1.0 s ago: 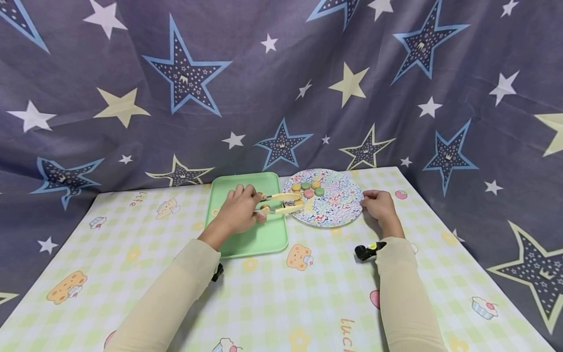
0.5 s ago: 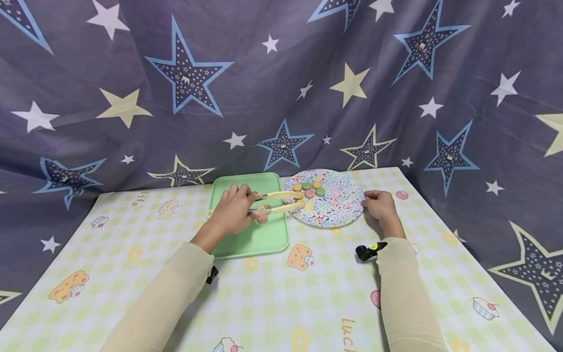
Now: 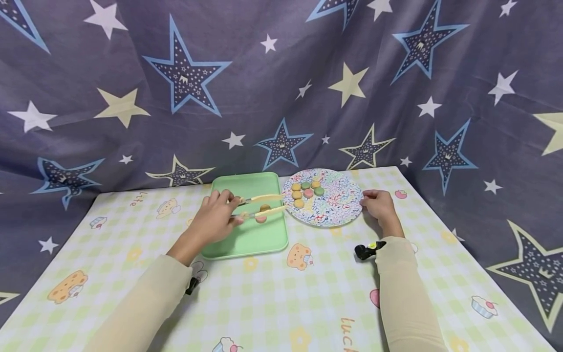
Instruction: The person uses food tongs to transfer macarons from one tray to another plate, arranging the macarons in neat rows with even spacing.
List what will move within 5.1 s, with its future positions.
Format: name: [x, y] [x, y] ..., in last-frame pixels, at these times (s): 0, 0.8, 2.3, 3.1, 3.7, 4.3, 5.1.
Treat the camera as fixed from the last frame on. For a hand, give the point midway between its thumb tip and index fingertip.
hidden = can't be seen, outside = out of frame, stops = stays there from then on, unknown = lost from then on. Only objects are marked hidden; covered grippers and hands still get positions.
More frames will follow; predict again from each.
yellow food tongs: [251, 207] [231, 219] [229, 223] [231, 209] [251, 200] [271, 196] [286, 200]
pink macaron: [260, 218] [260, 218] [261, 216] [264, 204] [284, 195] [303, 194] [315, 197]
left hand: [237, 210] [216, 222] [214, 224] [216, 211] [236, 202] [257, 197] [271, 199]

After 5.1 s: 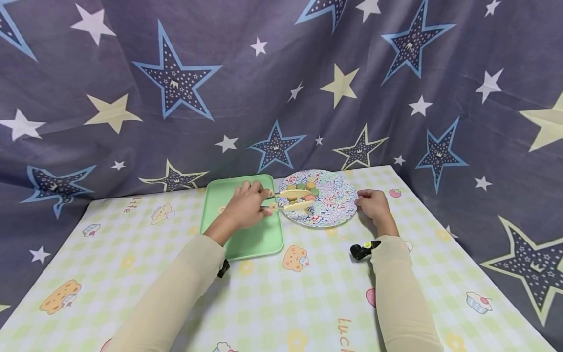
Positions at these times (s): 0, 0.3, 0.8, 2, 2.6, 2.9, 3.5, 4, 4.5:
yellow food tongs: [281, 201] [281, 202] [280, 203] [252, 201] [228, 209] [225, 213] [226, 215] [228, 216] [231, 214]
left hand: [266, 202] [267, 202] [266, 203] [238, 204] [215, 211] [212, 214] [214, 217] stops

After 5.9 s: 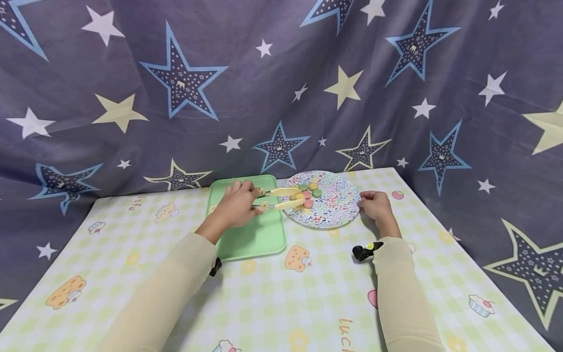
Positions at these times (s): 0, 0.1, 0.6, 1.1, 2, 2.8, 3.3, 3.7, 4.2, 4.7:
yellow food tongs: [270, 199] [274, 200] [285, 201] [294, 201] [294, 201] [258, 188] [210, 192] [185, 197] [177, 203] [174, 208]
yellow macaron: [300, 197] [304, 197] [313, 198] [322, 199] stops
left hand: [257, 200] [260, 200] [272, 200] [279, 200] [280, 199] [246, 190] [200, 194] [177, 202] [168, 214] [165, 213]

